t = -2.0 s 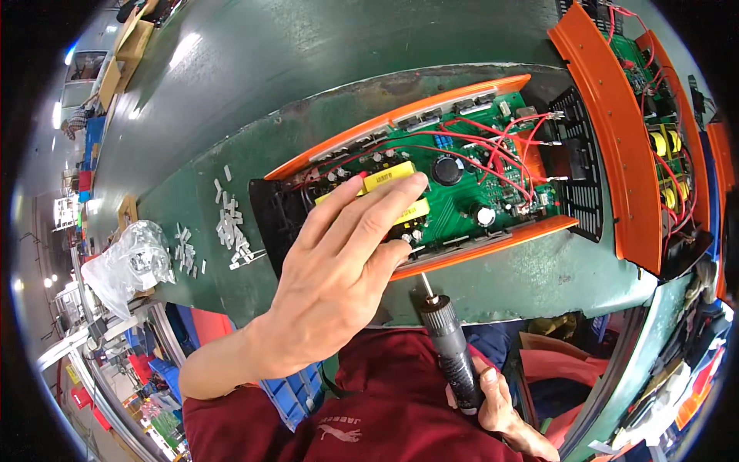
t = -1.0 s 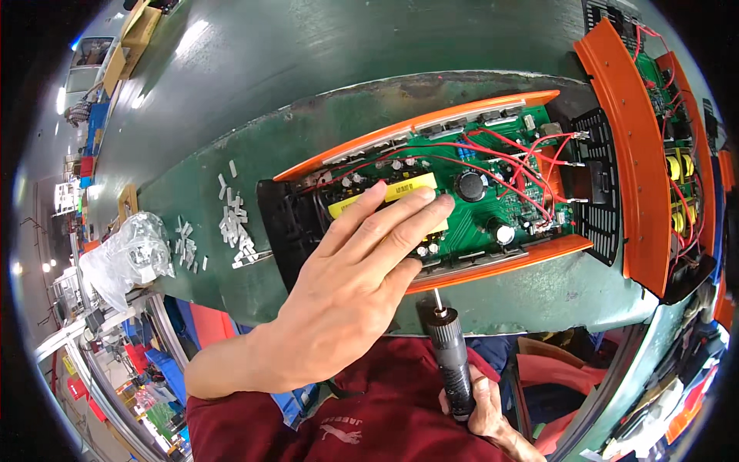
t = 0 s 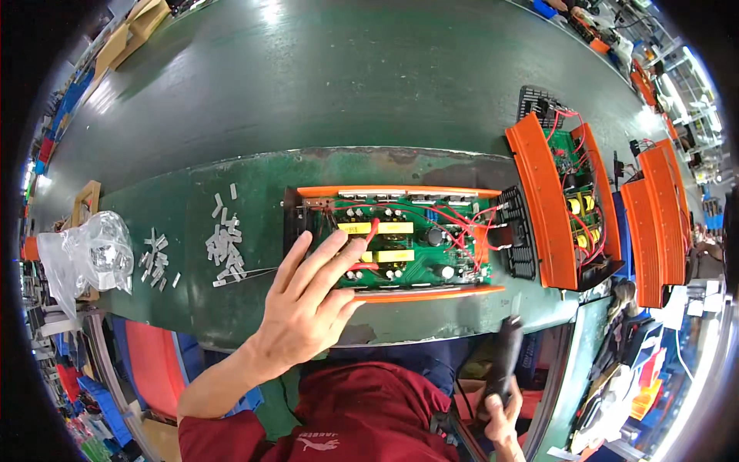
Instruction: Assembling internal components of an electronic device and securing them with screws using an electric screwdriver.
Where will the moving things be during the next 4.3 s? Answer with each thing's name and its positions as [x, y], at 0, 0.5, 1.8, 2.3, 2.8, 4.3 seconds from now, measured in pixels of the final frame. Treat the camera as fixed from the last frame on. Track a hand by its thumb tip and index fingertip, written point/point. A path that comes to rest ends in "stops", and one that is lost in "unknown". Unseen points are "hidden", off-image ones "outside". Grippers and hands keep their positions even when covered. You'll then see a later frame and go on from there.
black electric screwdriver: [503, 364] hidden [524, 250] [524, 250] [524, 250] [436, 377]
metal tweezers: [254, 273] [273, 267] [307, 289] [392, 291] [393, 300] [419, 296]
left hand: [351, 307]/[341, 303] [264, 279]/[257, 266] [277, 287]/[275, 273] [398, 302]/[393, 283] [398, 303]/[396, 296] [407, 308]/[412, 299]
right hand: [482, 396]/[485, 382] [515, 260]/[517, 239] [374, 301]/[371, 286] [456, 312]/[452, 296] [522, 291]/[545, 268] [465, 396]/[417, 395]

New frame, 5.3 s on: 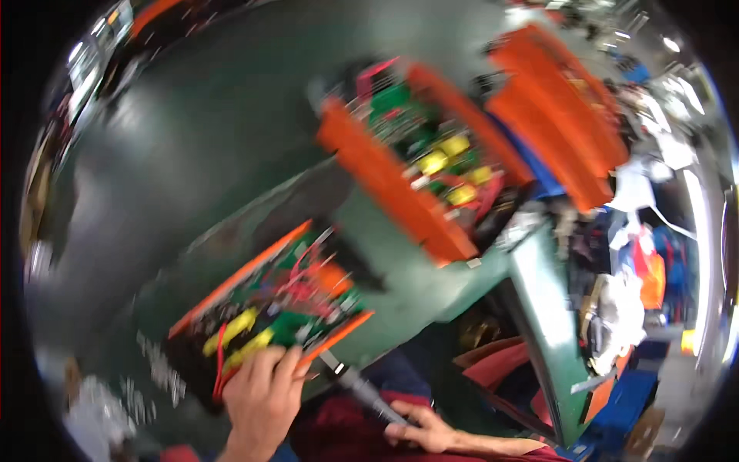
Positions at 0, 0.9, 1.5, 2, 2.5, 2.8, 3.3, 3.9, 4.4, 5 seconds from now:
narrow orange inverter chassis with circuit board: [271, 312] [268, 321] [225, 266] [102, 234] stops
wide orange inverter chassis with four square transformers: [425, 156] [425, 156] [425, 156] [425, 156] [418, 166] [357, 219] [317, 275] [308, 296] [288, 302] [292, 289]
black electric screwdriver: [372, 398] [383, 404] [394, 400] [408, 390] [491, 349] [524, 259] [429, 223] stops
metal tweezers: hidden [327, 390] [211, 328] [356, 190] [379, 217] [313, 291] [245, 316] [174, 340] [156, 366] [340, 368]
left hand: [299, 368]/[295, 352] [310, 377]/[307, 356] [211, 316]/[201, 315] [356, 180]/[338, 200] [390, 179]/[378, 213] [316, 256]/[315, 284] [184, 303]/[209, 321] [186, 334]/[173, 328] [160, 349]/[147, 348] [348, 361]/[333, 355]
right hand: [384, 431]/[385, 429] [414, 404]/[380, 427] [426, 407]/[405, 408] [426, 399]/[406, 388] [502, 359]/[465, 352] [507, 277]/[499, 275] [398, 237]/[392, 218] [322, 213]/[301, 210] [393, 226]/[370, 216] [428, 278]/[409, 275]

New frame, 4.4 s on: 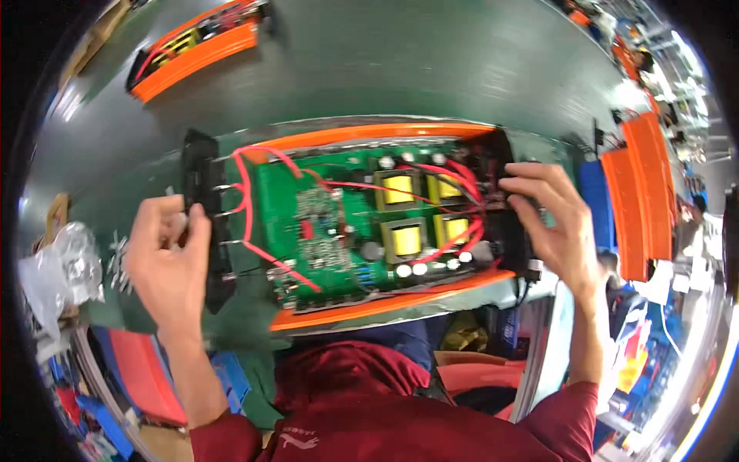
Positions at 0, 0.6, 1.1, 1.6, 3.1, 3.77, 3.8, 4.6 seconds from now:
wide orange inverter chassis with four square transformers: [375, 222] [377, 212] [367, 213] [367, 213] [367, 213] [352, 209] [352, 208] [365, 221]
metal tweezers: [176, 229] [407, 310] [388, 290] [371, 281] [381, 275] [333, 208] [333, 206] [294, 256]
left hand: [191, 211]/[176, 202] [415, 307]/[408, 294] [390, 277]/[385, 272] [378, 257]/[376, 246] [371, 236]/[377, 219] [321, 186]/[321, 176] [320, 186]/[322, 176] [295, 223]/[296, 204]
right hand: [517, 201]/[509, 182] [517, 259]/[510, 248] [510, 242]/[516, 230] [600, 275]/[608, 264] [504, 236]/[486, 218] [497, 248]/[474, 217] [497, 246]/[475, 215] [528, 225]/[513, 193]

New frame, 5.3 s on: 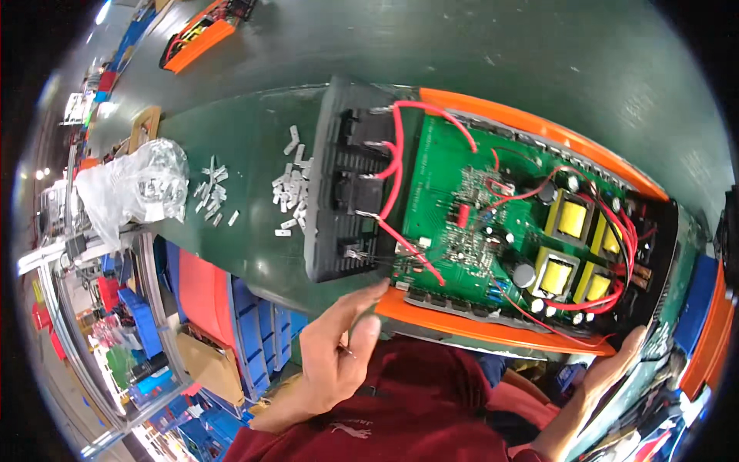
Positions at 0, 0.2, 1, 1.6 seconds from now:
metal tweezers: [346, 350] [359, 341] [353, 329] [367, 344]
left hand: [371, 317]/[371, 291] [390, 323]/[378, 296] [380, 309]/[374, 285] [385, 314]/[377, 286]
right hand: [637, 331]/[637, 314] [632, 328]/[633, 310] [609, 289]/[631, 263] [567, 272]/[571, 254]

